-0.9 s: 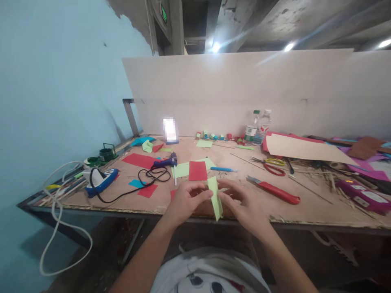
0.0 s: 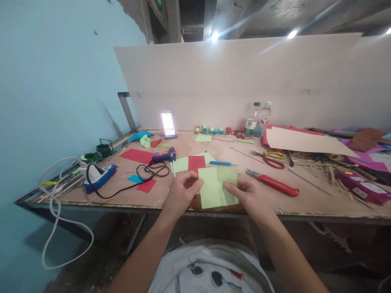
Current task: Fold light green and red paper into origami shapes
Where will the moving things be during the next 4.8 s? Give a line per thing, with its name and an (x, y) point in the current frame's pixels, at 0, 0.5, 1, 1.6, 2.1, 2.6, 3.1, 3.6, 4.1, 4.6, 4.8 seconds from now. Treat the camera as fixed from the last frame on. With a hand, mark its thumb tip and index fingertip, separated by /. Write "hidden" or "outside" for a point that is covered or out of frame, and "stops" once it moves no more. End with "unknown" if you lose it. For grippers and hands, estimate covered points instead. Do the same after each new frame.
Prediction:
light green creased paper square: (218, 186) (219, 187) (217, 190) (216, 194) (219, 196) (219, 198) (219, 197) (219, 200) (221, 201) (214, 198) (212, 195)
left hand: (207, 180)/(200, 186) (212, 184)/(207, 184) (209, 179)/(204, 177) (209, 185)/(208, 175) (213, 186)/(209, 197) (212, 185)/(207, 199) (211, 184)/(207, 199) (211, 184)/(209, 196) (221, 191)/(215, 193) (213, 185)/(208, 191) (211, 183)/(205, 190)
right hand: (222, 183)/(217, 187) (223, 184)/(220, 186) (227, 188)/(219, 183) (217, 192)/(212, 189) (216, 191)/(215, 196) (215, 192)/(216, 204) (215, 192)/(219, 204) (219, 187)/(221, 201) (221, 190)/(226, 204) (217, 193)/(225, 207) (215, 194)/(224, 207)

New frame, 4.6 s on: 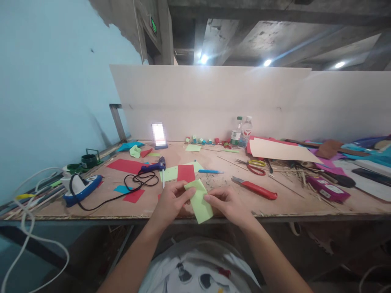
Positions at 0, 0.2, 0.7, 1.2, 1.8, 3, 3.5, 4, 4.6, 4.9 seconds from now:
light green creased paper square: (200, 201) (198, 199) (195, 194) (197, 188) (205, 203) (206, 208) (206, 205) (203, 200) (198, 195) (199, 193)
left hand: (199, 189)/(195, 196) (197, 187)/(192, 195) (192, 184)/(189, 193) (196, 188)/(189, 199) (204, 202)/(193, 212) (203, 205)/(194, 216) (204, 203)/(193, 214) (202, 198)/(196, 207) (197, 191)/(190, 203) (197, 191)/(193, 199)
right hand: (202, 195)/(210, 209) (200, 197)/(209, 210) (200, 196)/(207, 210) (202, 195)/(205, 208) (206, 192)/(216, 206) (211, 187)/(217, 203) (206, 193)/(216, 207) (203, 195)/(217, 208) (200, 197)/(213, 210) (204, 192)/(204, 191)

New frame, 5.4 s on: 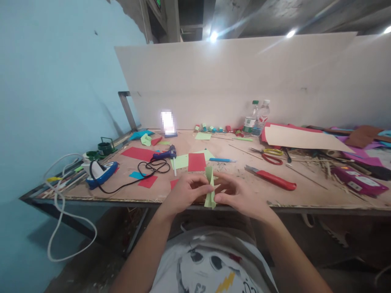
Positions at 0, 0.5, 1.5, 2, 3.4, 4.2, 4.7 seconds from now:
light green creased paper square: (210, 187) (219, 185) (216, 189) (216, 193) (208, 174) (214, 176) (217, 180)
left hand: (218, 189)/(210, 193) (211, 184)/(202, 186) (205, 179)/(204, 175) (212, 182)/(210, 184) (211, 178)/(210, 181) (208, 183)/(205, 190) (208, 179)/(209, 179)
right hand: (212, 198)/(205, 175) (220, 183)/(213, 180) (230, 182)/(223, 181) (218, 184)/(215, 189) (215, 186)/(210, 170) (224, 183)/(213, 172) (225, 177)/(222, 184)

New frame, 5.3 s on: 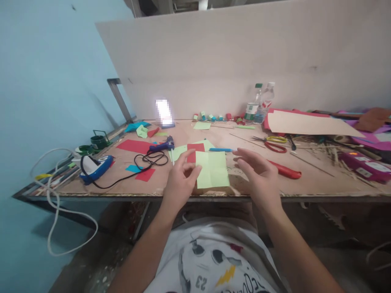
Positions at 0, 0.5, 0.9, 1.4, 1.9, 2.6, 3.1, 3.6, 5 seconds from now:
light green creased paper square: (211, 169) (205, 164) (205, 166) (206, 163) (212, 167) (205, 173) (204, 174) (204, 173) (205, 176)
left hand: (201, 165)/(196, 151) (200, 166)/(202, 167) (198, 177)/(205, 176) (202, 169)/(208, 170) (210, 174)/(212, 172) (205, 178)/(208, 179) (204, 180)/(208, 177) (208, 178)/(211, 176) unknown

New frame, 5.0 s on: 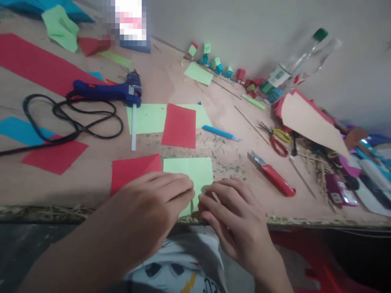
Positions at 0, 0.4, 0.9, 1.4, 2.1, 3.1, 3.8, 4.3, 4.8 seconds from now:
light green creased paper square: (190, 185) (191, 184) (189, 183) (192, 176) (190, 173) (187, 172) (188, 170) stops
right hand: (208, 212)/(200, 200) (200, 229)/(193, 212) (208, 209)/(202, 199) (224, 185)/(215, 170) (218, 192)/(202, 187) (211, 197)/(198, 187) (208, 190)/(199, 173) (205, 191)/(198, 168) (208, 189)/(200, 170)

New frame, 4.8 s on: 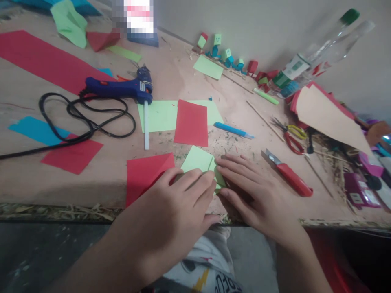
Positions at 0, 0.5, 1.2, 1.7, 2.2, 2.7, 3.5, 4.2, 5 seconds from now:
light green creased paper square: (200, 168) (202, 170) (201, 169) (201, 169) (201, 170) (202, 172) (205, 171) (205, 180) (228, 150)
left hand: (217, 211)/(216, 186) (215, 209)/(218, 186) (215, 209)/(219, 187) (215, 208)/(219, 188) (216, 210)/(218, 188) (216, 208)/(217, 183) (213, 208)/(220, 186) (213, 206)/(221, 189) (234, 129)/(224, 142)
right hand: (222, 190)/(213, 170) (225, 190)/(218, 183) (228, 188)/(219, 188) (228, 189)/(219, 189) (228, 190)/(219, 191) (229, 188)/(222, 181) (235, 189)/(222, 187) (234, 176)/(227, 181) (234, 131)/(227, 139)

